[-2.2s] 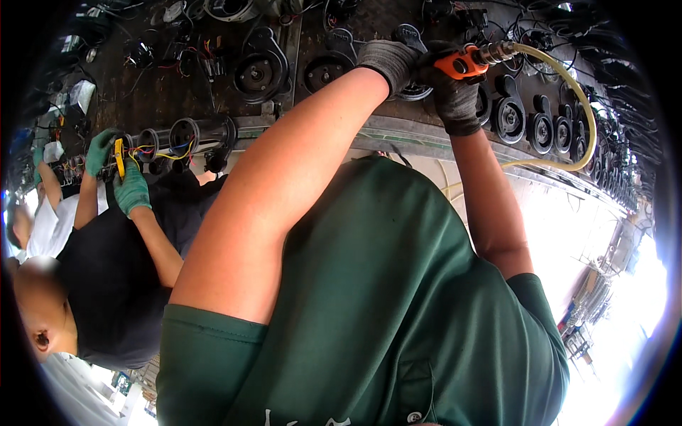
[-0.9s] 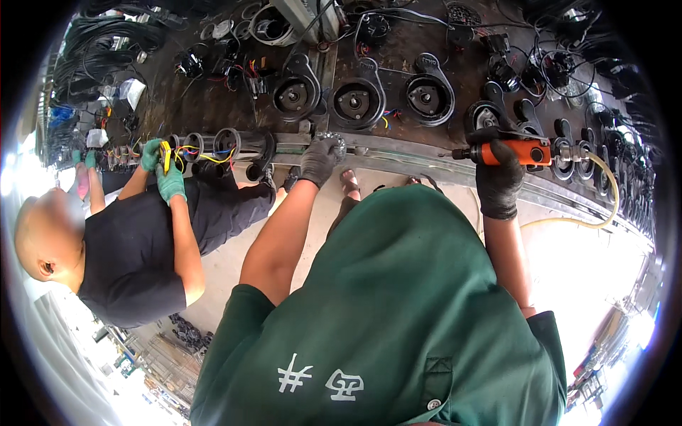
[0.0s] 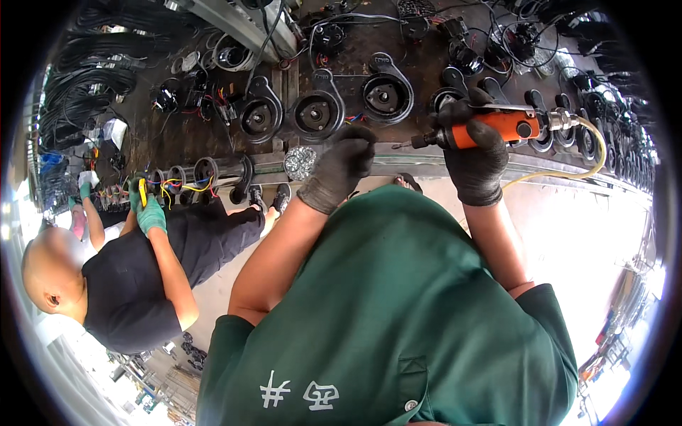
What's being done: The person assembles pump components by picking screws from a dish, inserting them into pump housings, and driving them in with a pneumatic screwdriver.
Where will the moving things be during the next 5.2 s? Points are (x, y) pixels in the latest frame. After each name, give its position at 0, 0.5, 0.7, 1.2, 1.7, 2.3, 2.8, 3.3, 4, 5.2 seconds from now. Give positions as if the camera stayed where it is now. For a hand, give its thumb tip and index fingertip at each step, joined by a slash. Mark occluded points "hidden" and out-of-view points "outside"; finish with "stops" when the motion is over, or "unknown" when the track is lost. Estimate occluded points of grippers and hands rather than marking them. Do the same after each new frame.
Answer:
orange pneumatic screwdriver: (490, 129) (499, 124) (495, 118) (485, 90) (437, 58) (417, 53) (446, 50) (475, 81) (473, 78) (382, 68)
left hand: (362, 140)/(371, 137) (387, 135)/(394, 128) (383, 132)/(390, 125) (375, 89)/(375, 84) (379, 91)/(369, 86) (383, 89)/(370, 85) (374, 87)/(368, 81) (375, 115)/(380, 111) (383, 111)/(384, 103) (399, 126)/(394, 121)
right hand: (478, 130)/(467, 92) (483, 121)/(478, 82) (478, 116)/(472, 78) (464, 83)/(460, 65) (403, 62)/(409, 47) (385, 66)/(388, 50) (410, 59)/(410, 42) (458, 82)/(450, 53) (453, 75)/(449, 55) (359, 92)/(357, 66)

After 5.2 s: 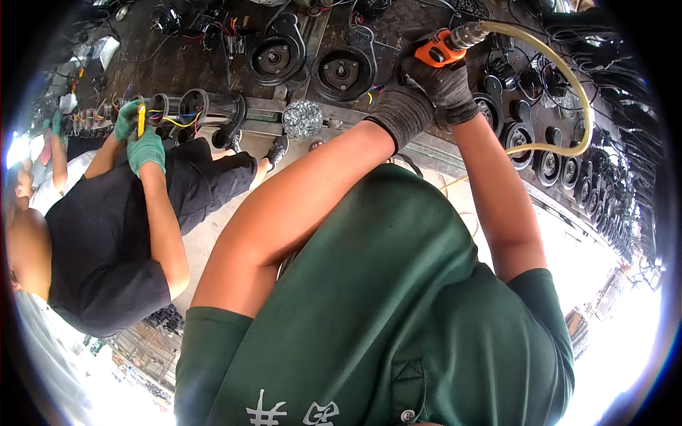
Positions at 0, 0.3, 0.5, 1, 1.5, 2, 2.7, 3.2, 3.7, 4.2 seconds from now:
orange pneumatic screwdriver: (438, 51) (439, 45) (439, 42) (498, 55) (488, 52) (484, 48) (466, 39) (460, 38) (452, 39) (443, 40)
left hand: (424, 111)/(418, 105) (424, 109)/(420, 103) (423, 109)/(418, 101) (410, 107)/(410, 96) (407, 105)/(408, 95) (408, 105)/(403, 93) (405, 102)/(407, 92) (403, 98)/(408, 90) (408, 102)/(408, 88) (411, 100)/(411, 87)
right hand: (403, 65)/(412, 38) (407, 62)/(410, 40) (405, 59)/(409, 37) (465, 54)/(471, 38) (453, 50)/(461, 40) (449, 50)/(453, 32) (433, 49)/(441, 34) (438, 54)/(439, 27) (430, 37)/(437, 20) (424, 38)/(428, 17)

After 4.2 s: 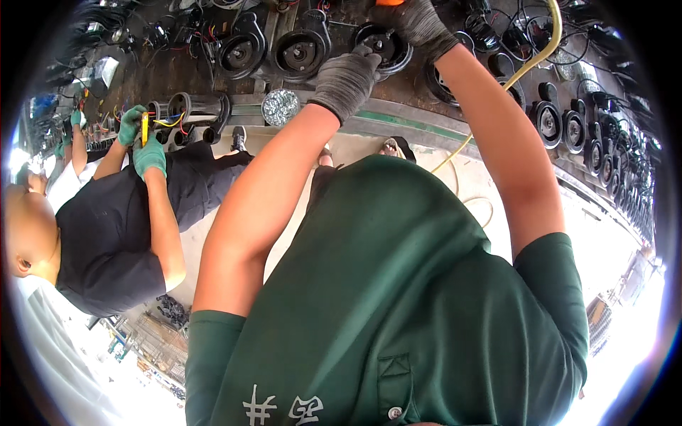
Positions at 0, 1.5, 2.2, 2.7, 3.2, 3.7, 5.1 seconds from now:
orange pneumatic screwdriver: (390, 2) outside (509, 111) (532, 143) (526, 154) (517, 126) (508, 114)
left hand: (376, 71)/(375, 58) (298, 85)/(308, 79) (390, 42)/(388, 31) (384, 48)/(382, 34) (383, 31)/(385, 20) (289, 149)/(240, 152) (301, 105)/(299, 103)
right hand: (369, 5)/outside (409, 5)/outside (491, 104)/(499, 86) (561, 149)/(528, 121) (557, 150)/(533, 130) (552, 118)/(525, 97) (500, 119)/(497, 68)

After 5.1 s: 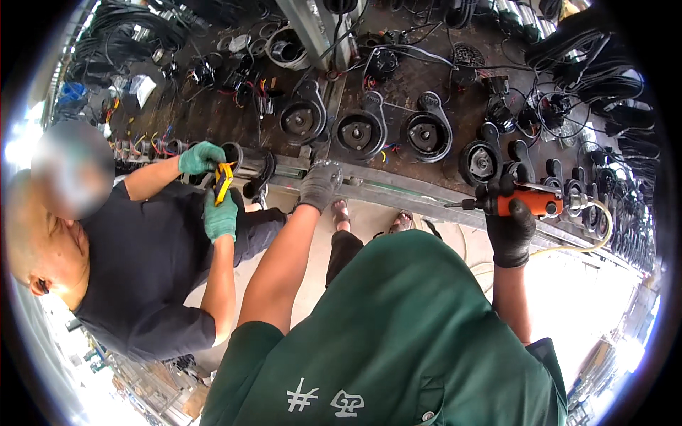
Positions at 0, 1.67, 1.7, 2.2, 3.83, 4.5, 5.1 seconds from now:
orange pneumatic screwdriver: (524, 202) (533, 188) (534, 187) (522, 162) (455, 95) (498, 92) (476, 121)
left hand: (340, 176)/(337, 173) (436, 195)/(437, 193) (435, 194)/(437, 193) (433, 173)/(434, 166) (417, 160)/(414, 142) stops
right hand: (519, 207)/(519, 164) (526, 189)/(523, 150) (525, 188)/(523, 149) (512, 156)/(502, 141) (429, 103)/(436, 86) (465, 100)/(468, 91) (446, 129)/(451, 107)

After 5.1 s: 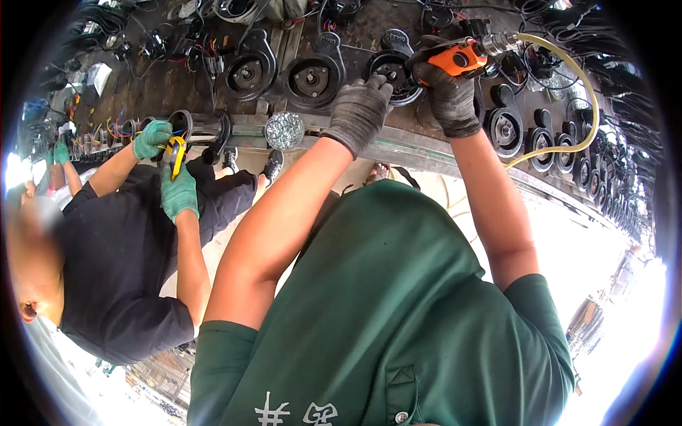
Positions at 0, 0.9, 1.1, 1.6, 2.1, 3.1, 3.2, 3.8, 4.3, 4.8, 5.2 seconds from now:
orange pneumatic screwdriver: (455, 60) (423, 56) (420, 52) (418, 44) (420, 52) (460, 46) (449, 40) (420, 37) (393, 34) (381, 30) (493, 79)
left hand: (388, 106)/(385, 89) (388, 105)/(383, 89) (386, 100)/(387, 86) (445, 59)/(417, 28) (356, 83)/(352, 81) (355, 127)/(364, 117) (353, 144)/(360, 135) (318, 153)/(329, 152) (311, 153)/(318, 153) (314, 163)/(322, 162) (335, 128)/(358, 132)
right hand: (418, 68)/(424, 45) (391, 78)/(394, 56) (390, 75)/(393, 56) (372, 78)/(374, 53) (391, 73)/(396, 58) (436, 44)/(431, 35) (423, 41)/(427, 32) (389, 48)/(399, 35) (369, 63)/(369, 36) (365, 56)/(361, 33) (472, 85)/(462, 45)

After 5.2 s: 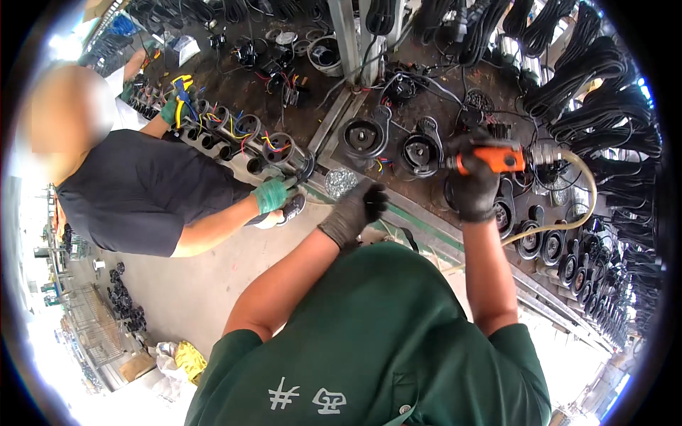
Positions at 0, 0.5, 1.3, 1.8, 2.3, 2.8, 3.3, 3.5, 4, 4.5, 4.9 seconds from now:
orange pneumatic screwdriver: (488, 160) (491, 200) (472, 137) (469, 134) (456, 125) (460, 121) (489, 162) (486, 191) (492, 224) (526, 251) (542, 274)
left hand: (367, 179)/(383, 188) (399, 194)/(406, 195) (335, 203)/(338, 202) (329, 204)/(335, 205) (331, 199)/(337, 201) (335, 193)/(343, 197) (358, 183)/(368, 191) (384, 176)/(399, 189) (408, 205)/(413, 211) (335, 214)/(336, 215) (376, 195)/(381, 186)
right hand: (472, 161)/(473, 134) (481, 195)/(485, 172) (452, 132)/(461, 119) (443, 138)/(451, 119) (432, 127)/(440, 121) (435, 125)/(444, 120) (467, 158)/(475, 138) (472, 186)/(480, 163) (488, 221)/(483, 208) (524, 248)/(527, 229) (539, 271)/(545, 250)

